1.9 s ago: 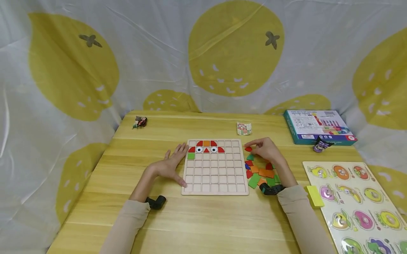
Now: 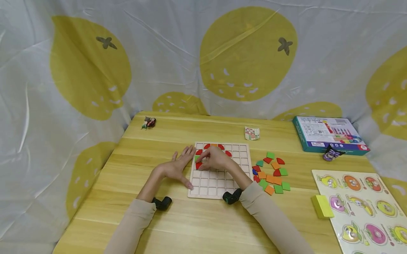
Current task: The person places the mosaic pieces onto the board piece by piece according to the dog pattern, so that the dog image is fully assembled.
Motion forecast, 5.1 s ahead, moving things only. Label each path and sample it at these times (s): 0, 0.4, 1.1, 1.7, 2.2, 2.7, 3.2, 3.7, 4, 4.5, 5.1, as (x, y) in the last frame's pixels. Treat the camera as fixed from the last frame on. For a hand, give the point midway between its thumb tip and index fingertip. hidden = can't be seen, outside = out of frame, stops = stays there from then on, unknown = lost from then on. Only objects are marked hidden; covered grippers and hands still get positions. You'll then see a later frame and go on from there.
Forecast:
red quarter-circle tile: (257, 169) (257, 169) (256, 168) (256, 167) (259, 160) (255, 160) (238, 155) (207, 158) stops
right hand: (193, 167) (192, 166) (217, 156) (253, 166) (255, 162) (252, 161) (235, 156) (202, 159) (201, 159) (213, 154) (263, 162)

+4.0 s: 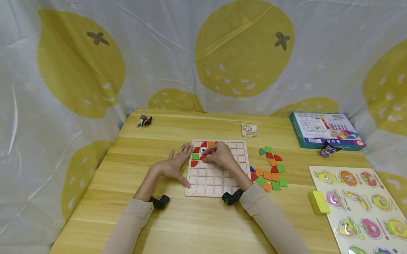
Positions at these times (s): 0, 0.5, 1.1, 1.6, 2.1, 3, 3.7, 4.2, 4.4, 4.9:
red quarter-circle tile: (269, 155) (269, 155) (270, 157) (265, 157) (259, 160) (252, 159) (221, 160) (204, 163) stops
right hand: (199, 158) (210, 153) (260, 159) (262, 157) (256, 159) (249, 160) (220, 162) (200, 165) (200, 165) (231, 154)

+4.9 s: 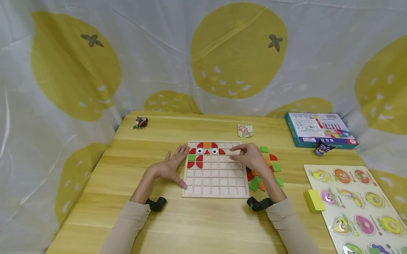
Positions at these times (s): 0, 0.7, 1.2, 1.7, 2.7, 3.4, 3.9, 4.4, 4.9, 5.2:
orange square tile: (255, 171) (255, 170) (254, 165) (218, 165) (207, 165) stops
red quarter-circle tile: (273, 157) (273, 157) (273, 157) (273, 157) (273, 157) (272, 156) (262, 153) (260, 153) (216, 158) (215, 158)
orange square tile: (265, 160) (265, 160) (265, 160) (265, 160) (265, 160) (265, 160) (257, 156) (252, 156) stops
right hand: (226, 155) (251, 170) (251, 167) (216, 167) (220, 157) (267, 156) (258, 153) (254, 153) (211, 160) (210, 160)

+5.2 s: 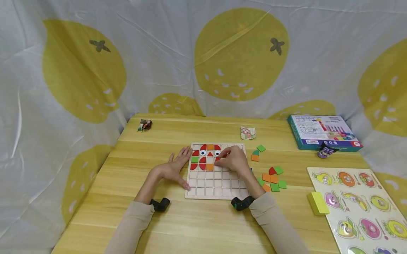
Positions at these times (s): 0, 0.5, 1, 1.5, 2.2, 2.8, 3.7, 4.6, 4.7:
red quarter-circle tile: (272, 171) (272, 171) (272, 171) (272, 171) (264, 166) (259, 163) (257, 161) (228, 165) (222, 166)
right hand: (213, 162) (212, 161) (223, 157) (270, 167) (260, 165) (257, 161) (255, 162) (223, 166) (218, 167)

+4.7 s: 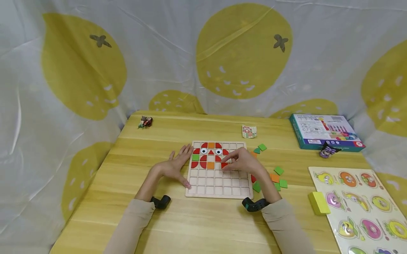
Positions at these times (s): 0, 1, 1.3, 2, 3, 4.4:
green square tile: (262, 147) (262, 147) (262, 147) (260, 148) (227, 158) (226, 158)
right hand: (220, 166) (220, 161) (249, 156) (259, 149) (225, 159) (252, 174)

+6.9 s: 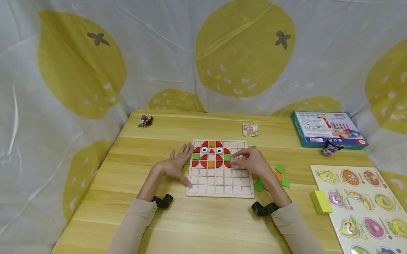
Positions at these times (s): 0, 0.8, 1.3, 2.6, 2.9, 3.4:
green square tile: hidden (261, 179) (258, 170) (211, 172) stops
right hand: (228, 160) (258, 179) (255, 171) (213, 171) (246, 175) (256, 184)

